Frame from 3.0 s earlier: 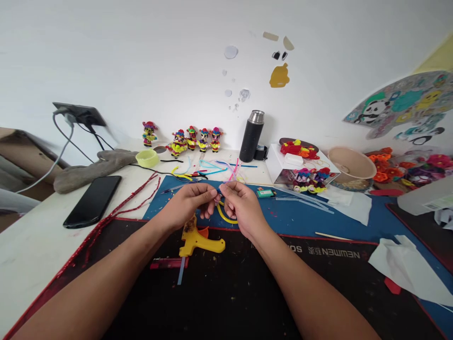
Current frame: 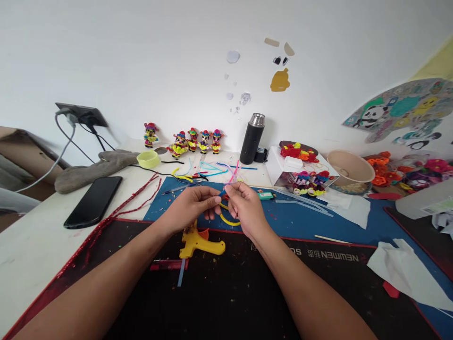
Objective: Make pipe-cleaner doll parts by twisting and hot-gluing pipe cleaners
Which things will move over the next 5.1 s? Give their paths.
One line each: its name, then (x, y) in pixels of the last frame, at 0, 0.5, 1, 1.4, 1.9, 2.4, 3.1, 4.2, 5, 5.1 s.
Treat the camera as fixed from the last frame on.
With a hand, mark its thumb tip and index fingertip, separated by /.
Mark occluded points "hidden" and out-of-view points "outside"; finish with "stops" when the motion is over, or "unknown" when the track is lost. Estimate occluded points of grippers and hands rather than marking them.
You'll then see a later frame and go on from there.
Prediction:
right hand: (224, 185)/(228, 193) (224, 185)/(228, 194) (227, 183)/(231, 192) (226, 183)/(231, 193) (221, 186)/(228, 197) (220, 187)/(227, 197) (217, 190)/(220, 196) (222, 186)/(230, 195) stops

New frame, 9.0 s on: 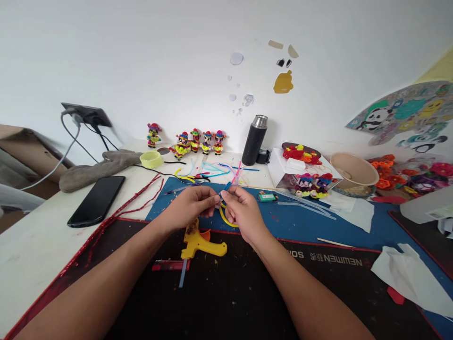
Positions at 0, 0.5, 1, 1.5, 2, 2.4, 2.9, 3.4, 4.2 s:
blue pipe-cleaner piece: (221, 196) (220, 197) (225, 188) (233, 184) (230, 185) (229, 185) (225, 187) stops
small pale pink pipe-cleaner piece: hidden hidden hidden (213, 204) (215, 198) stops
left hand: (224, 196)/(214, 209) (224, 196)/(214, 212) (225, 198)/(215, 211) (216, 192)/(216, 195) (219, 204)/(216, 207) (219, 194)/(216, 198) (219, 189)/(216, 195) (224, 196)/(219, 198) (223, 206)/(226, 199)

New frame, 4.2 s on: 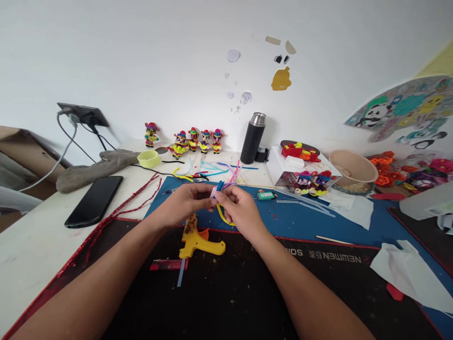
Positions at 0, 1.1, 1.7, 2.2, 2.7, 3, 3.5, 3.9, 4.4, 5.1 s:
blue pipe-cleaner piece: (220, 186) (222, 187) (222, 187) (218, 186) (217, 188) (217, 188) (210, 178) (202, 170) (203, 170) (204, 176)
small pale pink pipe-cleaner piece: (214, 194) (216, 201) (214, 196) (210, 189) (210, 189) (210, 189) (203, 180) (195, 173) (196, 173) (197, 180)
left hand: (221, 204)/(224, 198) (222, 200)/(225, 184) (223, 202)/(225, 189) (220, 196)/(219, 187) (216, 197)/(218, 186) (214, 195)/(218, 184) (208, 186)/(210, 176) (199, 178)/(201, 168) (198, 178)/(202, 167) (207, 185)/(207, 181)
right hand: (214, 191)/(221, 200) (218, 187)/(223, 197) (217, 188)/(221, 197) (219, 187)/(221, 195) (220, 186)/(222, 193) (220, 187)/(222, 193) (220, 187)/(221, 195) (233, 186)/(234, 193) (239, 208)/(238, 205) (242, 195)/(246, 201)

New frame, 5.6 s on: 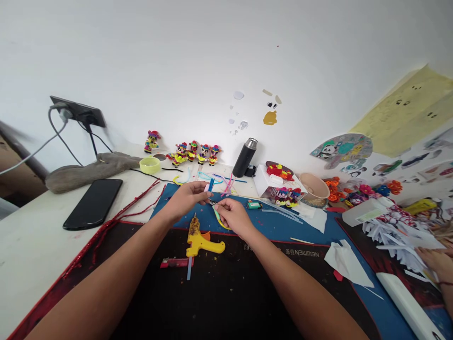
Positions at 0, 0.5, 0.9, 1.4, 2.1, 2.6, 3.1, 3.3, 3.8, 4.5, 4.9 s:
scissors with red and yellow handles: (220, 216) (220, 216) (220, 216) (220, 216) (224, 212) (225, 212) (235, 219) (242, 223) (256, 236) (256, 212) (235, 203)
left hand: (216, 194)/(211, 190) (216, 193)/(211, 190) (217, 194)/(210, 193) (215, 194)/(211, 188) (215, 194)/(211, 188) (214, 196)/(211, 191) (214, 197)/(211, 191) (213, 197)/(211, 192) (215, 199)/(213, 191) (218, 198)/(215, 198) (220, 197)/(219, 195)
right hand: (213, 205)/(217, 210) (234, 206)/(233, 211) (235, 230)/(238, 233) (219, 222)/(219, 228) (232, 216)/(228, 212) (230, 219)/(230, 213) (248, 230)/(247, 224) (254, 237)/(251, 229) (263, 251)/(263, 244) (249, 226)/(247, 225) (229, 218)/(226, 217)

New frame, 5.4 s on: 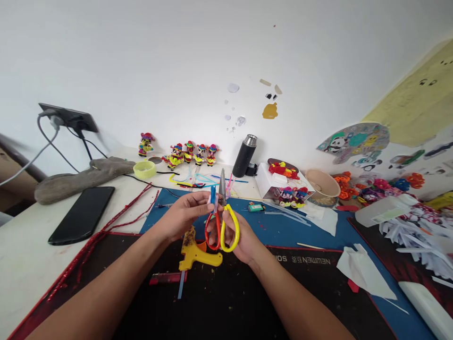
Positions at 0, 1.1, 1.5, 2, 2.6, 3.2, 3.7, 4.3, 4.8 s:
scissors with red and yellow handles: (222, 212) (237, 201) (234, 205) (234, 206) (239, 203) (238, 208) (231, 216) (226, 227) (226, 227)
blue pipe-cleaner piece: (213, 195) (225, 212) (225, 218) (225, 215) (221, 207) (210, 195) (200, 185) (202, 185) (211, 190)
small pale pink pipe-cleaner piece: (210, 201) (219, 217) (220, 220) (220, 217) (215, 208) (203, 193) (194, 187) (195, 187) (205, 190)
left hand: (217, 207)/(222, 200) (225, 226)/(225, 226) (227, 229)/(229, 227) (226, 224)/(225, 227) (223, 216)/(218, 219) (210, 200)/(205, 195) (198, 189)/(195, 186) (195, 187)/(196, 186) (202, 194)/(206, 193)
right hand: (221, 210)/(215, 215) (233, 201)/(234, 205) (230, 204)/(230, 208) (230, 204)/(230, 210) (237, 200)/(236, 208) (238, 203)/(227, 202) (234, 209)/(220, 212) (216, 221)/(213, 225) (213, 222)/(214, 227)

